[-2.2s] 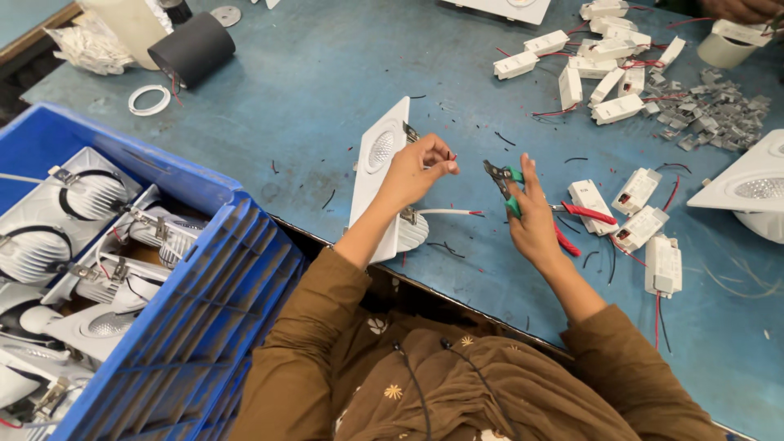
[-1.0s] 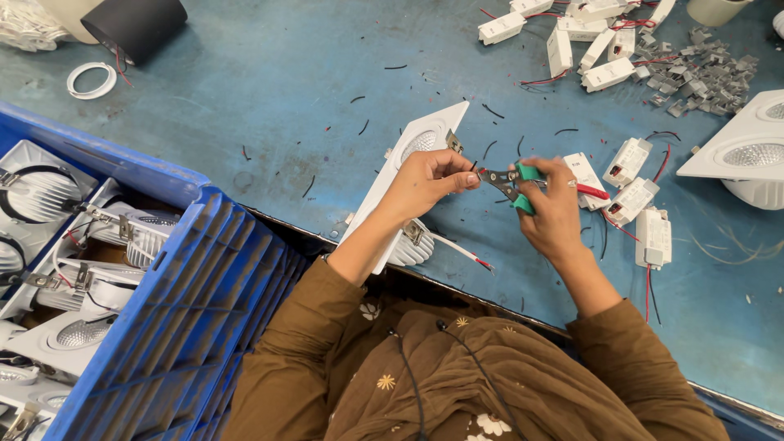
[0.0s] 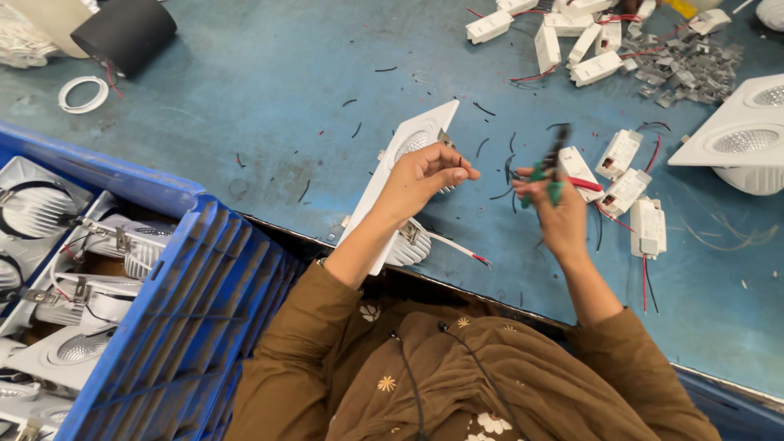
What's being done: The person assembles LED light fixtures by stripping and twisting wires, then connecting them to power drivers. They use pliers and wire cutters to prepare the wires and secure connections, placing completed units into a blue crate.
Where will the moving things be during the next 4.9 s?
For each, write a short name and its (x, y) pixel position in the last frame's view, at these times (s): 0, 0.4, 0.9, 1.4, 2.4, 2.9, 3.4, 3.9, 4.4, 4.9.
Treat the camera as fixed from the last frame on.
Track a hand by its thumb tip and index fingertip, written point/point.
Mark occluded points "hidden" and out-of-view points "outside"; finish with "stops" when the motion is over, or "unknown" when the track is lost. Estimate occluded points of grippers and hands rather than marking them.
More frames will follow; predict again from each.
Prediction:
green-handled wire stripper: (550, 167) (507, 174) (505, 179) (503, 192) (587, 170) (507, 218) stops
left hand: (463, 172)/(468, 168) (464, 172)/(465, 169) (462, 171)/(464, 171) (464, 173)/(465, 176) (453, 163)/(460, 165) (456, 162)/(462, 166) (466, 177)/(469, 173) (476, 206)/(476, 197) (481, 211)/(479, 204) (473, 200)/(474, 196)
right hand: (536, 183)/(524, 187) (522, 196)/(497, 168) (494, 195)/(500, 178) (491, 202)/(504, 200) (568, 171)/(537, 177) (499, 195)/(513, 175) (478, 184)/(485, 174) (492, 205)/(488, 208) (511, 228)/(509, 236) (493, 194)/(485, 192)

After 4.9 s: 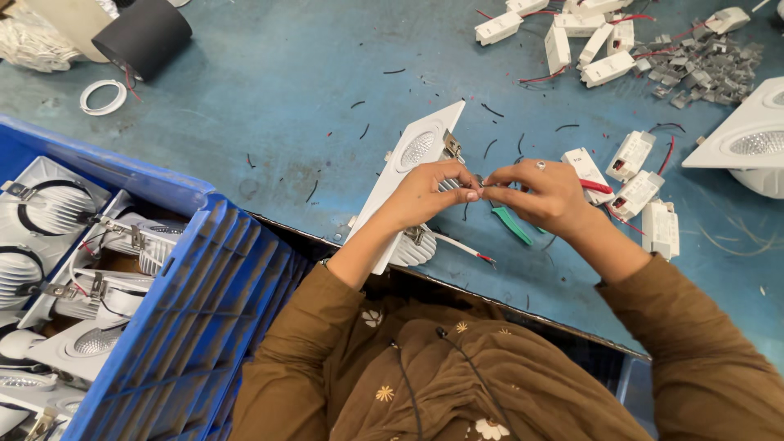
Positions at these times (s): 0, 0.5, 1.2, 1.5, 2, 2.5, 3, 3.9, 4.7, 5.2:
left hand: (473, 197)/(475, 193) (475, 210)/(469, 202) (483, 205)/(483, 195) (480, 211)/(480, 202) (481, 212)/(478, 206) (480, 205)/(481, 204) (479, 218)/(476, 209) (484, 215)/(485, 209) (477, 200)/(472, 196) (480, 205)/(476, 198)
right hand: (493, 191)/(485, 189) (489, 203)/(487, 208) (500, 198)/(497, 192) (495, 208)/(492, 206) (500, 216)/(497, 220) (499, 205)/(493, 202) (491, 220)/(490, 222) (501, 211)/(500, 207) (494, 207)/(497, 187) (487, 198)/(497, 197)

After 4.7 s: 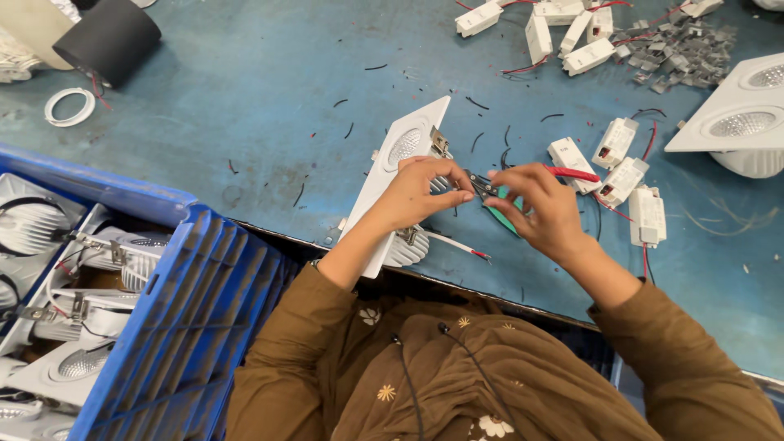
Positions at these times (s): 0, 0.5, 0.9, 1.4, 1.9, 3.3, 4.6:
left hand: (471, 198)/(467, 194) (475, 203)/(471, 196) (482, 206)/(477, 199) (476, 211)/(471, 203) (476, 212)/(471, 205) (484, 211)/(481, 204) (480, 199)/(483, 197)
right hand: (489, 204)/(492, 184) (481, 195)/(492, 194) (506, 198)/(498, 210) (488, 205)/(494, 203) (499, 217)/(498, 209) (500, 208)/(510, 194) (502, 201)/(501, 187)

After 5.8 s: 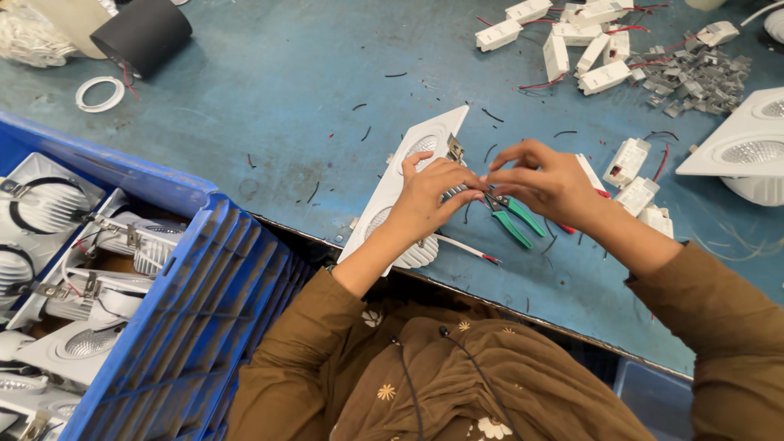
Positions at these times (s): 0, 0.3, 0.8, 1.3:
right hand: (500, 192)/(491, 181) (491, 197)/(496, 189) (508, 194)/(507, 199) (496, 193)/(490, 186)

